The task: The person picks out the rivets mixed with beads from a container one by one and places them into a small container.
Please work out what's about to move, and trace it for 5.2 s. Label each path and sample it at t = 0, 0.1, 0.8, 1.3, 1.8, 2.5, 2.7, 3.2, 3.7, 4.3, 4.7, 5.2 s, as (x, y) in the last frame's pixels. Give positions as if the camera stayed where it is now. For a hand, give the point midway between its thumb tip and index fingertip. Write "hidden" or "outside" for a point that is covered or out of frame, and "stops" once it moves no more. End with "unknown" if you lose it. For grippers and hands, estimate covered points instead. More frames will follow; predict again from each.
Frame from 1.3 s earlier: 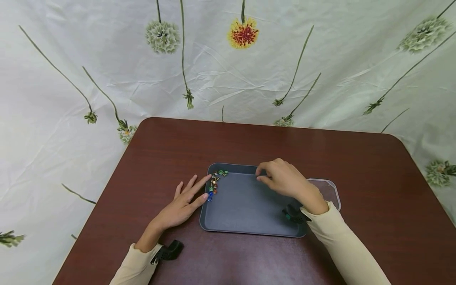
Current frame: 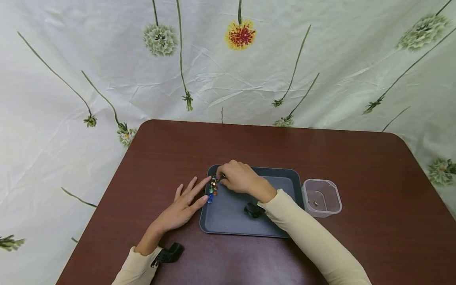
small metal rivet: (218, 180) (218, 180) (221, 180) (222, 180) (224, 180) (230, 179) (232, 179) (251, 174) (268, 175) (288, 179) (311, 172) (322, 173)
right hand: (210, 180) (209, 180) (212, 181) (213, 181) (214, 181) (220, 180) (223, 179) (240, 175) (258, 177) (279, 182) (301, 175) (312, 175)

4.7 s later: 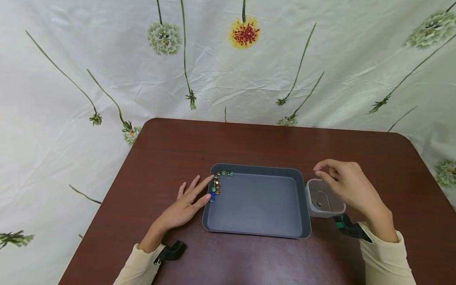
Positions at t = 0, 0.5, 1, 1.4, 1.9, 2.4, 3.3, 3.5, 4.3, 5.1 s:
small metal rivet: (315, 172) (326, 173) (330, 173) (315, 201) (315, 201) hidden hidden hidden hidden hidden
right hand: (304, 174) (316, 175) (320, 175) (320, 174) (311, 173) (297, 168) (275, 164) (269, 164) (247, 170) (226, 174)

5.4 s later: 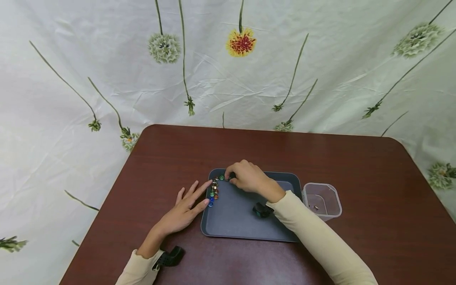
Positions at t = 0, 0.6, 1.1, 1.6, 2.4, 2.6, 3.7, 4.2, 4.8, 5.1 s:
small metal rivet: (227, 179) (228, 179) (228, 180) (229, 181) (236, 179) (237, 179) (263, 173) (287, 177) (303, 180) (314, 182)
right hand: (219, 180) (218, 180) (218, 181) (219, 181) (226, 180) (227, 180) (253, 175) (277, 179) (293, 183) (303, 184)

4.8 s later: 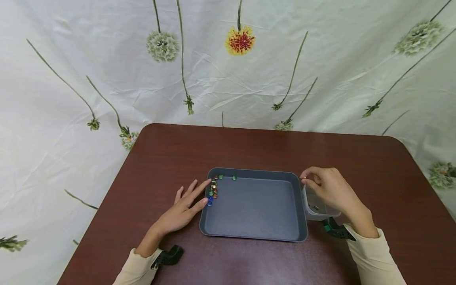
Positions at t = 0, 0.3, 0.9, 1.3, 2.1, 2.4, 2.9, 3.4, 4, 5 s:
small metal rivet: (302, 179) (314, 181) (316, 183) (316, 184) (311, 195) stops
right hand: (292, 182) (303, 183) (306, 187) (306, 187) (303, 186) (298, 186) (287, 186) (269, 184) (249, 180) (213, 184)

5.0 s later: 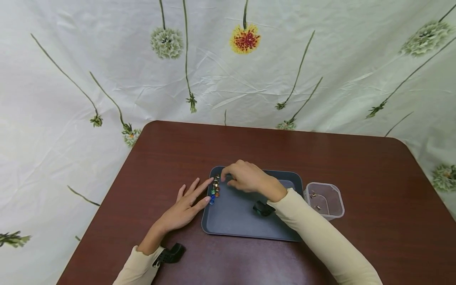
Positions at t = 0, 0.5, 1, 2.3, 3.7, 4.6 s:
small metal rivet: (217, 181) (217, 181) (217, 181) (219, 181) (226, 181) (251, 177)
right hand: (216, 183) (210, 184) (210, 183) (210, 180) (217, 182) (240, 178)

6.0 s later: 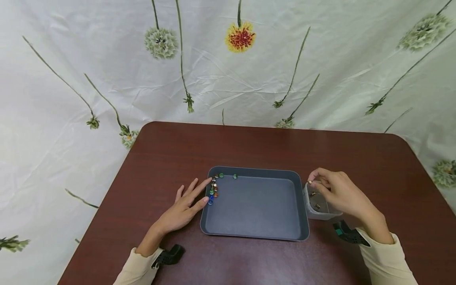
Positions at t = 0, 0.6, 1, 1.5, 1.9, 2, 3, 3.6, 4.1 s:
small metal rivet: (310, 182) (321, 183) (322, 185) (313, 195) (313, 195) (313, 195) hidden hidden hidden
right hand: (300, 185) (309, 185) (311, 186) (312, 186) (311, 187) (310, 187) (287, 191) (269, 187) (251, 186)

